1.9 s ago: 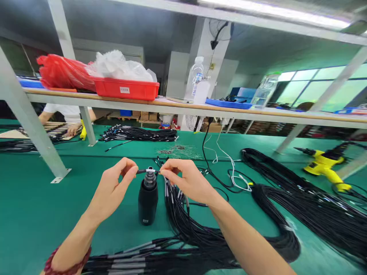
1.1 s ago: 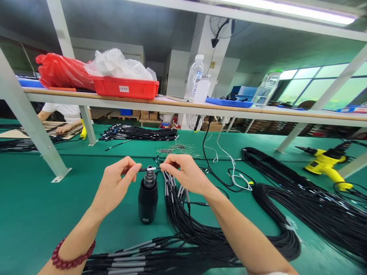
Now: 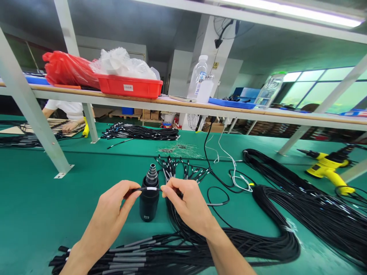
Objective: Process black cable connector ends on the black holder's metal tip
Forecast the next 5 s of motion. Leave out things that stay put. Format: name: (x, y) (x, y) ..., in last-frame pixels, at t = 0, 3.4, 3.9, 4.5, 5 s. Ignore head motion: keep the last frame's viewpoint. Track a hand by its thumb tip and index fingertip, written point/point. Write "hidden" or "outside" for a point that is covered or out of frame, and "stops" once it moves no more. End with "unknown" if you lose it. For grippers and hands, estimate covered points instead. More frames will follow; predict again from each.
black cable with white label and grey sleeve: hidden (125, 245) (117, 231) (152, 250) (156, 178)
left hand: (140, 191)/(141, 193) (121, 247)/(121, 248) (107, 234)/(97, 245) (139, 256)/(136, 263) (146, 179)/(134, 192)

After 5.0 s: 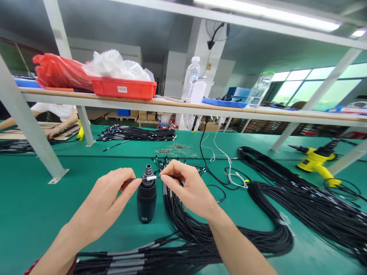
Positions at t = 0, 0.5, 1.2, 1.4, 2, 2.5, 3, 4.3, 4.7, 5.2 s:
black cable with white label and grey sleeve: (151, 178) (150, 166) stops
left hand: (141, 180)/(130, 194) (140, 162)/(129, 177) (141, 160)/(132, 172) (142, 163)/(134, 172) (140, 159)/(131, 176) (142, 163)/(135, 171) (140, 160)/(134, 170) (141, 158)/(133, 175) (142, 161)/(135, 169) (141, 161)/(133, 173)
right hand: (161, 175)/(163, 182) (157, 164)/(163, 170) (155, 162)/(160, 167) (157, 163)/(158, 169) (157, 162)/(158, 172) (158, 162)/(159, 171) (158, 163)/(158, 169) stops

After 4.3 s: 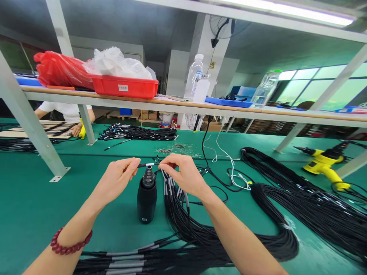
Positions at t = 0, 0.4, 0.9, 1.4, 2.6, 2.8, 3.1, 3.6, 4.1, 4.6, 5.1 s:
black cable with white label and grey sleeve: hidden hidden hidden hidden (142, 214) (150, 216) (150, 195) (150, 171) (149, 165) stops
left hand: (141, 158)/(133, 176) (142, 162)/(135, 170) (141, 161)/(133, 174) (126, 197)/(123, 200) (96, 221)/(99, 220) (122, 228)/(125, 225) (148, 197)/(139, 210) (137, 164)/(128, 182) (141, 162)/(131, 173) (141, 163)/(134, 170) (139, 156)/(130, 174)
right hand: (160, 164)/(159, 170) (159, 166)/(159, 169) (160, 166)/(160, 171) (180, 172)/(182, 169) (173, 218)/(169, 223) (173, 223)/(164, 211) (162, 194)/(164, 204) (157, 168)/(164, 174) (156, 165)/(162, 169) (157, 165)/(160, 168) (159, 164)/(158, 170)

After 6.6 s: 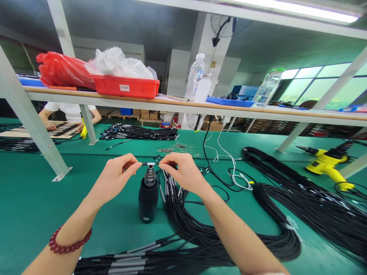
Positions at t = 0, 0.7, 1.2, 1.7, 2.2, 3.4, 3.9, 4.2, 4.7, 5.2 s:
black cable with white label and grey sleeve: (151, 163) (150, 164) (151, 163) (149, 165) (149, 163) (150, 174) (149, 191) (148, 191) (148, 185) (150, 170)
left hand: (143, 162)/(137, 172) (143, 161)/(136, 172) (143, 164)/(138, 166) (141, 160)/(134, 172) (141, 160)/(138, 162) (140, 169)/(135, 182) (135, 187)/(130, 202) (136, 186)/(126, 204) (134, 176)/(123, 201) (140, 163)/(135, 179)
right hand: (161, 164)/(159, 169) (161, 163)/(159, 170) (162, 164)/(160, 169) (160, 165)/(159, 169) (159, 165)/(160, 169) (161, 173)/(166, 180) (159, 191)/(158, 201) (158, 192)/(156, 196) (159, 185)/(158, 190) (160, 172)/(163, 178)

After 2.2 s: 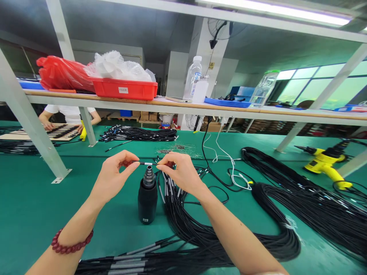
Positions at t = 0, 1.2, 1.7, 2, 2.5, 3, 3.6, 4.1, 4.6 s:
black cable with white label and grey sleeve: (148, 163) (149, 174) (148, 191) (147, 191) (147, 186) (149, 171) (150, 168) (150, 165) (154, 159)
left hand: (140, 161)/(138, 163) (139, 170)/(134, 183) (134, 188)/(129, 203) (135, 186)/(126, 204) (134, 177)/(123, 202) (139, 164)/(134, 179) (141, 160)/(133, 178) (144, 164)/(140, 167) (135, 157)/(133, 173)
right hand: (158, 166)/(159, 170) (160, 174)/(164, 181) (158, 191)/(157, 201) (157, 193)/(155, 196) (157, 185)/(157, 190) (159, 172)/(161, 179) (160, 168)/(162, 175) (159, 167)/(162, 172) (162, 158)/(163, 170)

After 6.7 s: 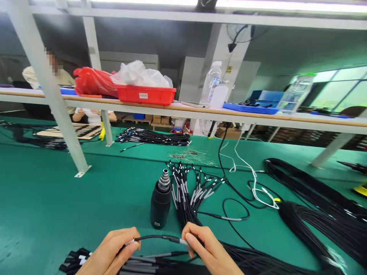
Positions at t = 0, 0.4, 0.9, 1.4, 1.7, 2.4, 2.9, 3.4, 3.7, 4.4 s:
black cable with white label and grey sleeve: (161, 237) (153, 233) (166, 195) (168, 174) (167, 169) stops
right hand: (185, 233)/(185, 249) (163, 231)/(166, 242) (178, 192)/(187, 205) (175, 173)/(184, 178) (174, 169)/(181, 174) (176, 171)/(174, 177) stops

